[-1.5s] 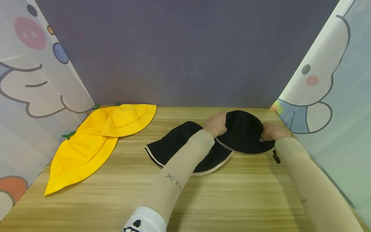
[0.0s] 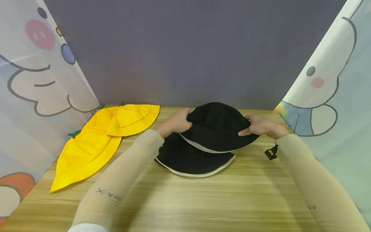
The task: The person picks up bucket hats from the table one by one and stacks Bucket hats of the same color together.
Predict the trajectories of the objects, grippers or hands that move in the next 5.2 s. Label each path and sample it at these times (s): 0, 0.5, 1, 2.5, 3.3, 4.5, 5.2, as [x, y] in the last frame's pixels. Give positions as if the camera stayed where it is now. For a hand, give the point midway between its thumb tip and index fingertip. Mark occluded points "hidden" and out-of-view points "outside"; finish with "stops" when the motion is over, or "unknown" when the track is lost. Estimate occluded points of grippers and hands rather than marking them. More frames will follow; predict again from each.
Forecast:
black bucket hat: [217, 127] [203, 132] [196, 140] [193, 147] [193, 147] [195, 146] [206, 141]
black bucket hat: [192, 157] [192, 157] [192, 157] [192, 157] [192, 157] [192, 173] [204, 168]
left hand: [190, 119] [175, 125] [166, 132] [170, 142] [180, 153] [186, 152] [182, 141]
right hand: [241, 129] [227, 135] [220, 144] [213, 149] [211, 150] [200, 154] [210, 150]

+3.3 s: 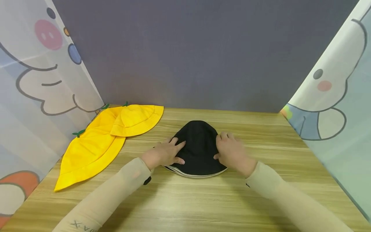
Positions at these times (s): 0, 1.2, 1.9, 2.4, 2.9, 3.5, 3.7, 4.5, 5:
black bucket hat: [198, 148] [200, 147] [211, 143] [219, 139] [228, 136] [238, 133] [240, 133] [250, 132] [257, 131]
black bucket hat: [196, 177] [198, 176] [210, 171] [218, 165] [226, 161] [236, 157] [238, 157] [248, 153] [255, 152]
left hand: [184, 154] [190, 154] [186, 142] [174, 135] [157, 127] [131, 121] [125, 121] [120, 125] [119, 122]
right hand: [216, 152] [204, 156] [215, 152] [224, 148] [232, 144] [242, 142] [245, 141] [256, 139] [262, 139]

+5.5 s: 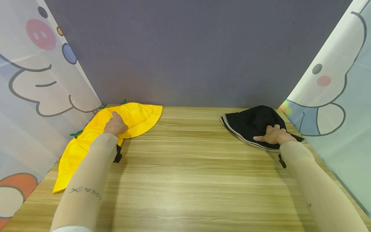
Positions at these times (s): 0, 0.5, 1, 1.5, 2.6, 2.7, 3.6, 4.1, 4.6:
yellow bucket hat with green sprout: [136, 119] [141, 119] [148, 119] [156, 120] [172, 124] [174, 124] [185, 128] [190, 131] [195, 141]
left hand: [116, 121] [121, 121] [127, 118] [135, 119] [152, 121] [154, 121] [164, 124] [170, 128] [177, 133]
right hand: [265, 134] [267, 131] [261, 132] [243, 122] [206, 122] [203, 122] [200, 127] [207, 128] [213, 136]

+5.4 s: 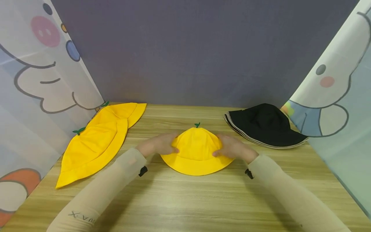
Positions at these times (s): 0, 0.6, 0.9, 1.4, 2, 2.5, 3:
yellow bucket hat with green sprout: [197, 151] [199, 157] stops
left hand: [179, 145] [184, 150] [195, 158] [196, 163] [195, 163] [183, 154] [155, 131]
right hand: [214, 146] [217, 155] [218, 157] [212, 160] [205, 164] stops

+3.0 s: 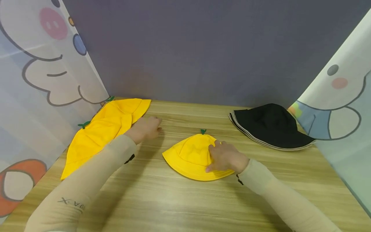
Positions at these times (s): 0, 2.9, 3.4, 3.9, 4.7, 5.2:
yellow bucket hat with green sprout: [93, 142] hidden hidden [127, 130] [148, 130] [156, 128]
right hand: [208, 162] [208, 161] [208, 161] [210, 162] [207, 148] [193, 126]

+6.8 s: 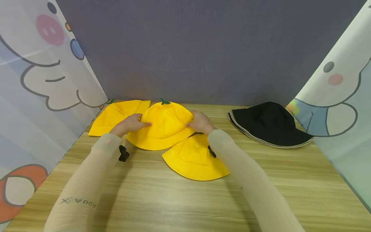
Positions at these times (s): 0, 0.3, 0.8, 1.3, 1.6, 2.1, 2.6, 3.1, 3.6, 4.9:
yellow bucket hat with green sprout: [164, 126] [167, 123] [173, 116] [186, 120] [192, 124] [201, 136] [203, 145] [203, 150] stops
left hand: [144, 120] [145, 127] [147, 115] [159, 117] [164, 122] [173, 130] [176, 139] [177, 142] [178, 142] [193, 161]
right hand: [187, 119] [190, 117] [197, 114] [211, 120] [220, 127] [230, 142] [231, 153] [230, 158] [228, 160] [228, 155]

